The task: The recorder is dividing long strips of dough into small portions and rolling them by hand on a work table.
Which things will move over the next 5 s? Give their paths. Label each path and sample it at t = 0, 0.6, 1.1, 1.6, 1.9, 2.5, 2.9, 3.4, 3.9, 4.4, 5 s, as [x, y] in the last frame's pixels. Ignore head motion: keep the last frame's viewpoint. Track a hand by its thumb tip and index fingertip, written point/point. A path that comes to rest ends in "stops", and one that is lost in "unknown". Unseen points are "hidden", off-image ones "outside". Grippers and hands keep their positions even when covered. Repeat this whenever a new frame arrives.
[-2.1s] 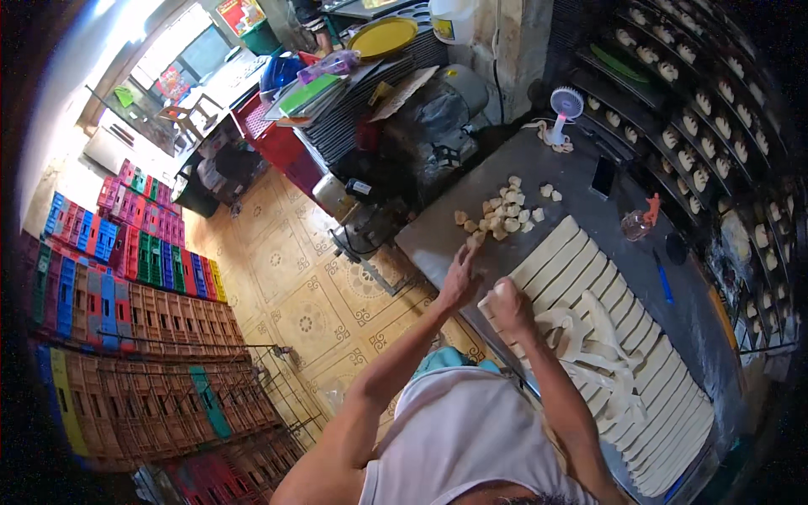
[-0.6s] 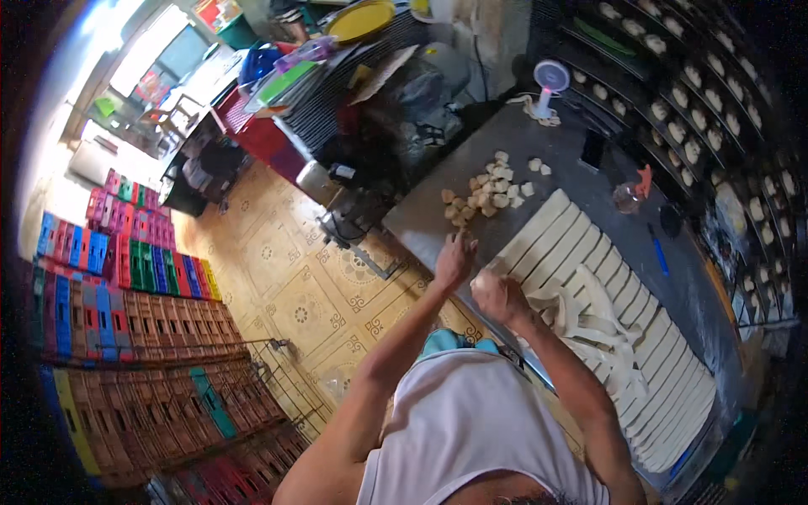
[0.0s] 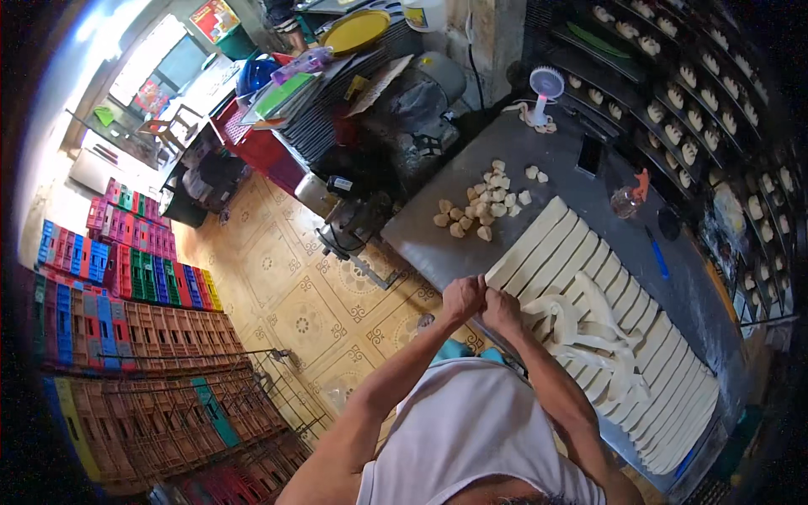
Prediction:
short dough strip: [526, 309] [525, 311] [531, 309] [523, 311] [532, 306] [524, 314] [517, 312] [518, 301] [512, 312] [508, 309] [506, 306]
left hand: [484, 276]/[476, 289] [493, 295]/[483, 300] [477, 258]/[469, 246] [485, 277]/[477, 290] [479, 259]/[471, 240] [475, 259]/[469, 253] [486, 296]/[482, 293] [478, 255]/[469, 241] [484, 271]/[477, 278] [499, 291]/[493, 294] [495, 284]/[491, 276]
right hand: [480, 305]/[486, 300] [484, 305]/[488, 290] [486, 288]/[492, 275] [481, 303]/[486, 297] [493, 286]/[498, 277] [479, 304]/[483, 300] [485, 308]/[488, 287] [485, 293]/[488, 287] [484, 303]/[490, 300] [496, 305]/[501, 292] [490, 296]/[496, 278]

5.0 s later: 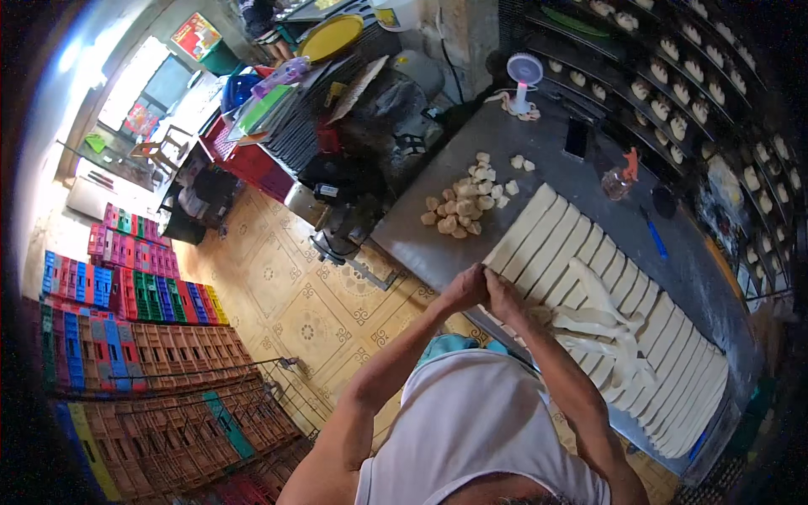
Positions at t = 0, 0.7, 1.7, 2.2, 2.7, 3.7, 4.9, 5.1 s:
short dough strip: [504, 299] [509, 266] [506, 291] [523, 279] [514, 293] [504, 301] [499, 303] [491, 290]
left hand: [491, 278]/[486, 270] [498, 264]/[499, 244] [505, 285]/[499, 281] [510, 243]/[501, 225] [505, 274]/[496, 282] [501, 286]/[496, 285] [503, 264]/[491, 275] [497, 248]/[488, 238]
right hand: [487, 290]/[491, 272] [499, 275]/[503, 264] [499, 294]/[505, 277] [514, 282]/[524, 276] [497, 304]/[506, 285] [494, 303]/[503, 284] [495, 301]/[500, 299] [485, 294]/[494, 283]

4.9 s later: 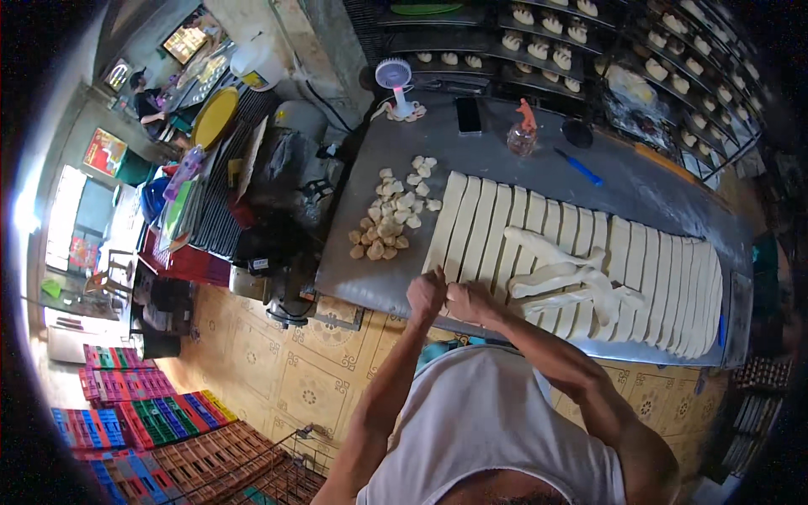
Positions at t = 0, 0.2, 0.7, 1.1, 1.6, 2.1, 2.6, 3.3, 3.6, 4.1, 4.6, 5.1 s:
short dough strip: [452, 300] [435, 294] [460, 296] [458, 268] [455, 303] [456, 308] [457, 302] hidden hidden [673, 238] [436, 318] [460, 293]
left hand: [440, 263]/[435, 277] [427, 252]/[415, 246] [452, 276]/[447, 285] [439, 262]/[427, 247] [441, 275]/[438, 288] [454, 301]/[452, 295] [443, 264]/[439, 277] unknown
right hand: [446, 301]/[451, 296] [430, 300]/[436, 286] [451, 298]/[457, 290] [449, 289]/[452, 269] [448, 307]/[452, 298] [450, 314]/[451, 291] [449, 305]/[457, 299] [734, 286]/[742, 269] [750, 309]/[759, 277] [696, 241]/[689, 173] [440, 321]/[444, 300] [455, 295]/[459, 288]

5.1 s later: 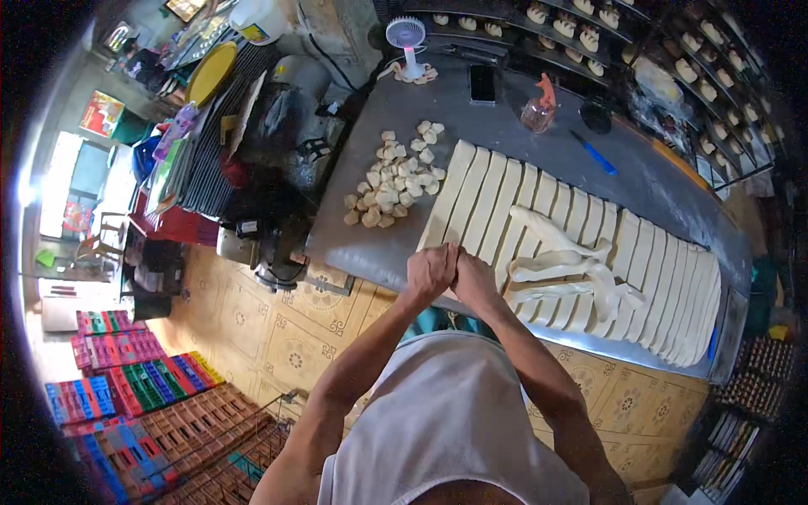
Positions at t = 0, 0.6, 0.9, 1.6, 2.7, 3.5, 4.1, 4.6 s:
short dough strip: [458, 270] [464, 288] [477, 295] [389, 295] hidden hidden hidden hidden
long dough strip: [577, 264] [577, 264] [577, 264] [577, 264] [581, 268] [575, 262] [477, 292] [473, 253]
left hand: [453, 243]/[446, 258] [440, 221]/[423, 204] [475, 289]/[470, 296] [407, 212]/[397, 200] [497, 286]/[511, 263] [505, 265]/[509, 258] [433, 245]/[439, 238] [401, 246]/[401, 260]
right hand: [453, 272]/[457, 264] [455, 297]/[455, 277] [479, 303]/[482, 285] [392, 303]/[393, 295] [501, 330]/[506, 330] [596, 298]/[612, 291] [507, 301]/[514, 283] [410, 274]/[412, 249]

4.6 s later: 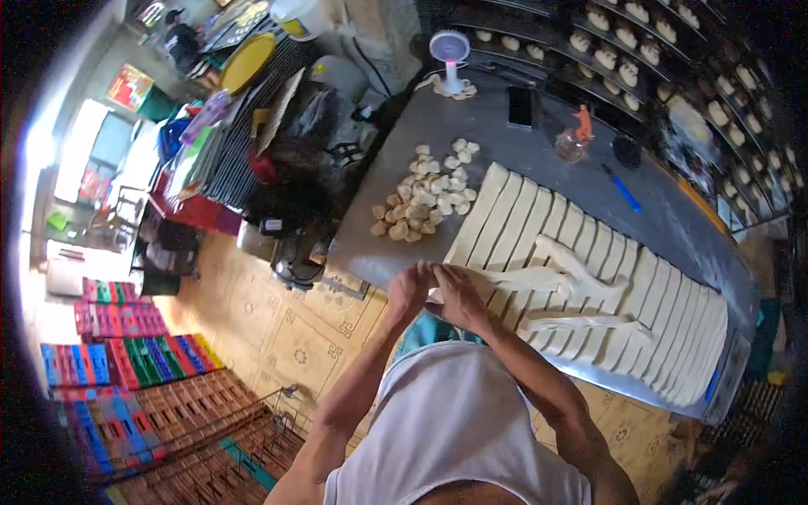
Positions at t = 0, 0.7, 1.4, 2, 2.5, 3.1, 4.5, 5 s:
long dough strip: [495, 280] [519, 280] [512, 280] [514, 280] [514, 281] [512, 282] [526, 281] [528, 281]
left hand: [423, 264]/[421, 278] [446, 241]/[445, 219] [441, 239]/[436, 244] [449, 259]/[442, 270] [458, 269]/[454, 251] [449, 229]/[441, 223] [462, 238]/[456, 248] [477, 274]/[473, 271]
right hand: [431, 294]/[436, 270] [447, 267]/[455, 249] [442, 287]/[447, 279] [447, 285]/[451, 274] [455, 272]/[456, 253] [453, 275]/[458, 266] [465, 275]/[471, 275] [474, 286]/[476, 265]

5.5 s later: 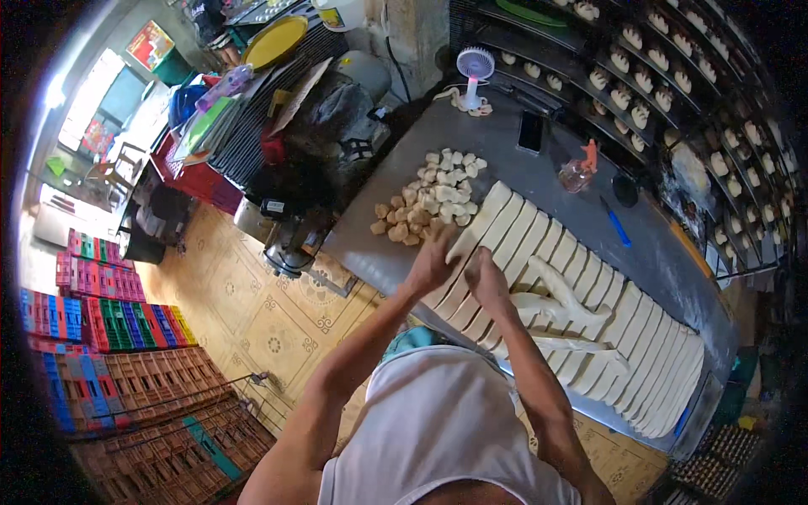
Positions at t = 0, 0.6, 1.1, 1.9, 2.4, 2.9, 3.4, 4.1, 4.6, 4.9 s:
long dough strip: [519, 303] [505, 301] [510, 304] [514, 305] [506, 301] [506, 301] [504, 298] [488, 286] [487, 292] [478, 272]
left hand: [462, 257]/[457, 237] [450, 241]/[442, 237] [472, 277]/[464, 281] [477, 278]/[470, 282] [468, 275]/[465, 259] [466, 253]/[458, 256] [474, 282]/[464, 282] [471, 278]/[464, 268] [463, 266]/[456, 269] [463, 254]/[456, 234]
right hand: [464, 280]/[466, 268] [449, 296]/[455, 294] [468, 297]/[472, 283] [470, 294]/[475, 279] [460, 282]/[464, 257] [465, 284]/[469, 285] [466, 293]/[471, 270] [457, 286]/[463, 262] [459, 291]/[464, 288] [462, 267]/[468, 258]

